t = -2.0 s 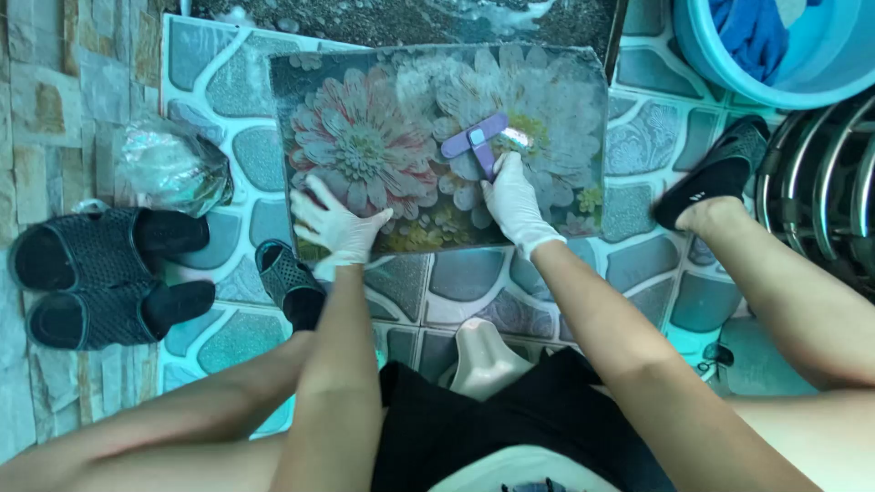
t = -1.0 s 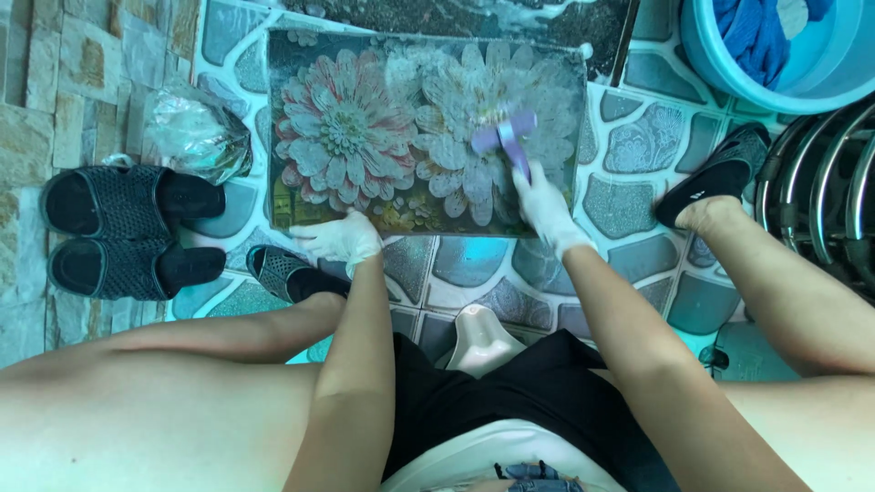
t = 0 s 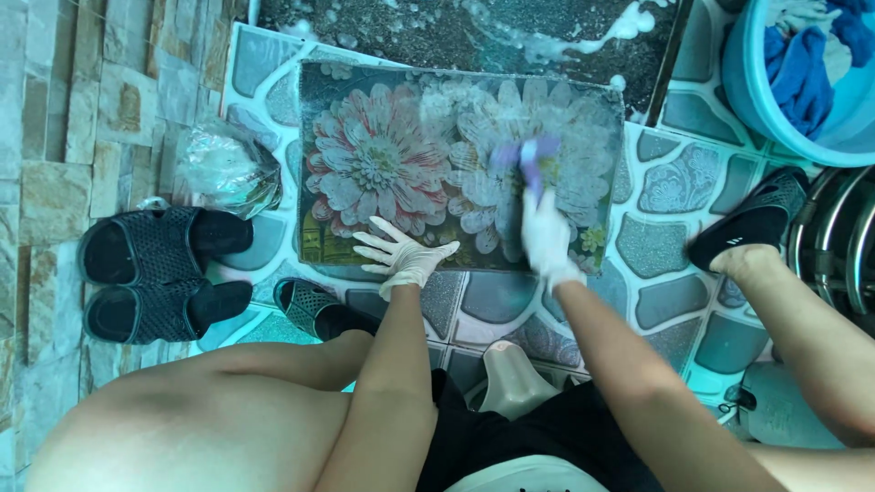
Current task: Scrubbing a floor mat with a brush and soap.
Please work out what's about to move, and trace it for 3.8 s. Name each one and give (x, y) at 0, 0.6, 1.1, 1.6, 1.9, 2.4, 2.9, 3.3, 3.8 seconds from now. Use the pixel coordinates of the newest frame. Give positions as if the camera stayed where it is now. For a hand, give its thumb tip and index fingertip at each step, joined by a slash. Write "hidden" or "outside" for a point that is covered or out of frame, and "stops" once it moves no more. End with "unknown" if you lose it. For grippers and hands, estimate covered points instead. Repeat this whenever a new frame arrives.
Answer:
purple scrub brush: (529, 157) (553, 89) (596, 196) (625, 122) (647, 172) (517, 167) (492, 160) (565, 262) (511, 256)
left hand: (459, 241)/(365, 218) (461, 240)/(368, 218) (465, 248)/(372, 221) (468, 247)/(374, 221) (458, 256)/(382, 215) (511, 324)/(486, 268) (547, 371)/(511, 324) (401, 276)/(353, 256) (386, 281)/(366, 248)
right hand: (528, 194)/(543, 196) (548, 127)/(548, 122) (593, 228)/(604, 235) (605, 168)/(615, 176) (629, 219)/(642, 230) (544, 185)/(560, 172) (506, 187)/(518, 189) (587, 276)/(588, 255) (533, 267)/(540, 244)

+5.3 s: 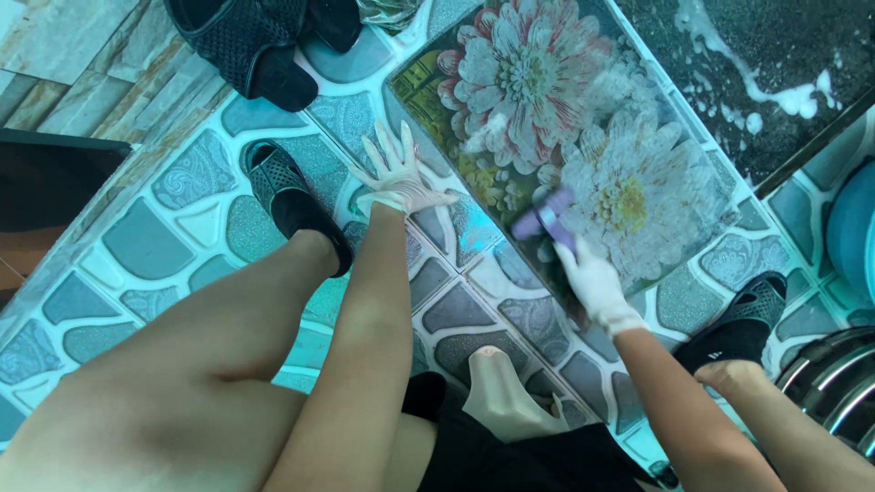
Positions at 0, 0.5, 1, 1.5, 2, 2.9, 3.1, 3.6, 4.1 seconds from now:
purple scrub brush: (550, 219) (438, 95) (437, 85) (479, 136) (519, 149) (482, 119) (482, 12) (504, 20) (490, 19)
right hand: (558, 248)/(569, 228) (447, 126)/(471, 121) (444, 113)/(468, 116) (486, 165)/(506, 166) (530, 182)/(550, 173) (491, 146)/(514, 136) (496, 26)/(523, 40) (537, 65)/(526, 50) (520, 56)/(528, 38)

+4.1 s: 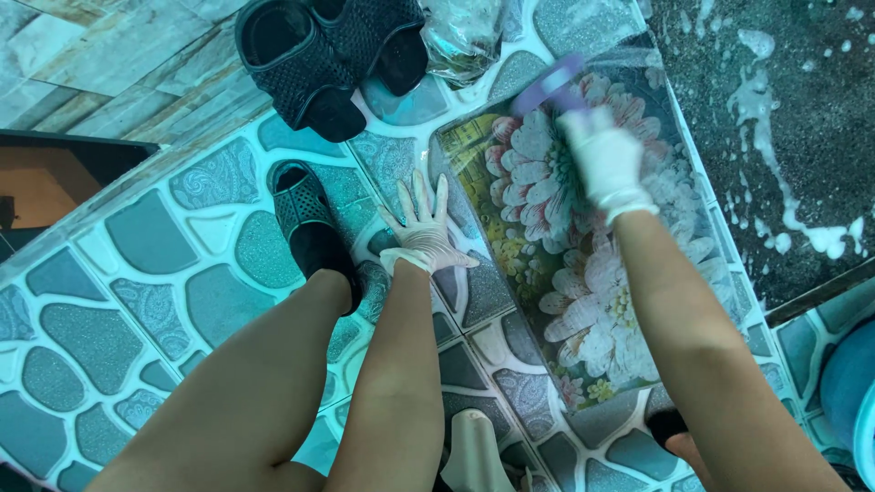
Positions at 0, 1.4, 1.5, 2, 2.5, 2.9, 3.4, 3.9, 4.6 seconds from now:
purple scrub brush: (554, 89) (669, 131) (658, 72) (701, 201) (462, 149) (503, 115) (509, 207) (528, 259) (543, 306)
left hand: (480, 266)/(439, 175) (475, 267)/(434, 177) (478, 267)/(435, 178) (482, 269)/(441, 179) (483, 269)/(439, 181) (481, 269)/(440, 177) (481, 269)/(440, 178) (482, 265)/(440, 175) (439, 188)/(477, 143)
right hand: (575, 131)/(586, 115) (672, 160)/(684, 160) (662, 96)/(669, 107) (705, 230)/(717, 231) (467, 185)/(491, 174) (508, 141)/(528, 148) (505, 229)/(530, 228) (528, 291)/(549, 283) (540, 335)/(560, 333)

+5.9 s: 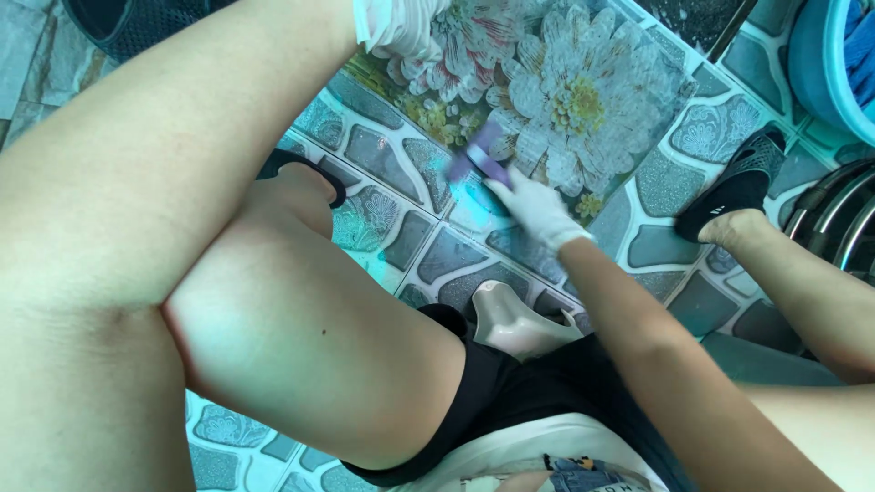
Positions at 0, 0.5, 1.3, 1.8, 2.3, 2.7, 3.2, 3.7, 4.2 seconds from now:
purple scrub brush: (479, 157) (459, 139) (638, 144) (641, 116) (654, 103) (547, 103) (542, 189) (569, 4) (598, 19)
right hand: (489, 185)/(507, 181) (456, 168)/(473, 176) (615, 155)/(604, 171) (627, 128)/(613, 144) (630, 114)/(618, 133) (543, 141)/(548, 134) (538, 217)/(554, 216) (557, 12)/(541, 36) (577, 36)/(576, 53)

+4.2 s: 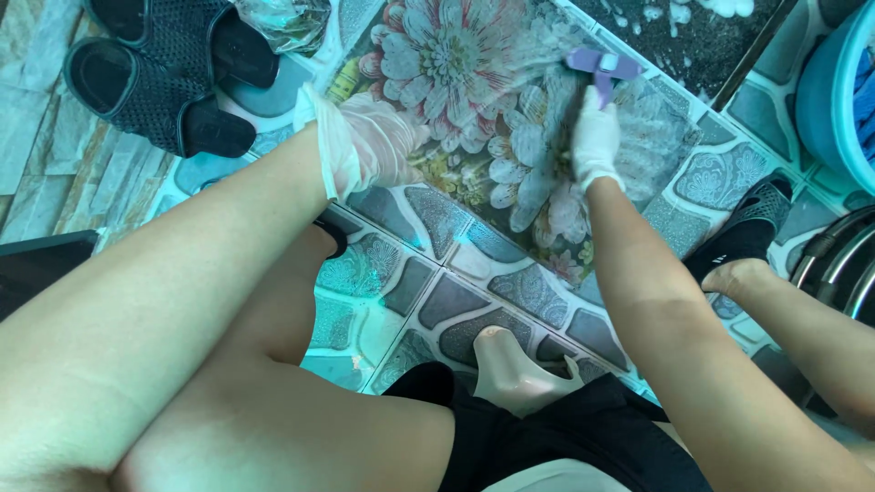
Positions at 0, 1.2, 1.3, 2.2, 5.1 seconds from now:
purple scrub brush: (603, 68) (646, 86) (553, 58) (576, 259) (561, 239)
left hand: (418, 181)/(419, 137) (406, 181)/(414, 132) (404, 180)/(412, 130) (443, 131)/(454, 78) (411, 107)/(421, 63)
right hand: (582, 86)/(583, 99) (631, 87)/(606, 109) (540, 75)/(538, 85) (562, 269)/(552, 281) (575, 264)/(582, 253)

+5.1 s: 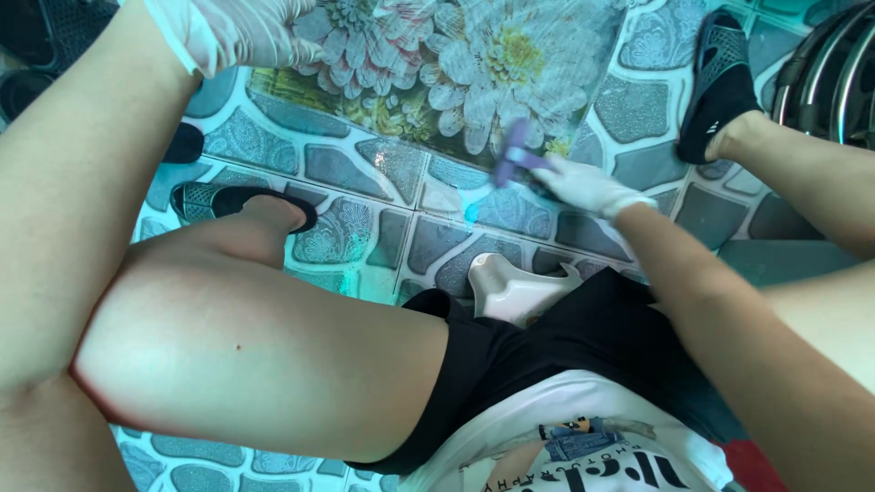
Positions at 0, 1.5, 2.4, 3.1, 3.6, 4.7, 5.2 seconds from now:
purple scrub brush: (517, 154) (558, 158) (529, 99) (503, 146) (454, 165) (509, 139) (566, 101)
left hand: (314, 60)/(312, 17) (298, 85)/(288, 35) (286, 79)/(291, 43) (288, 68)/(283, 36) (283, 74)/(275, 20) (303, 106)/(300, 53) (310, 108)/(314, 58)
right hand: (535, 172)/(544, 162) (573, 171)/(580, 147) (510, 152)/(515, 146) (522, 175)/(533, 169) (485, 176)/(498, 177) (526, 163)/(538, 149) (569, 124)/(563, 149)

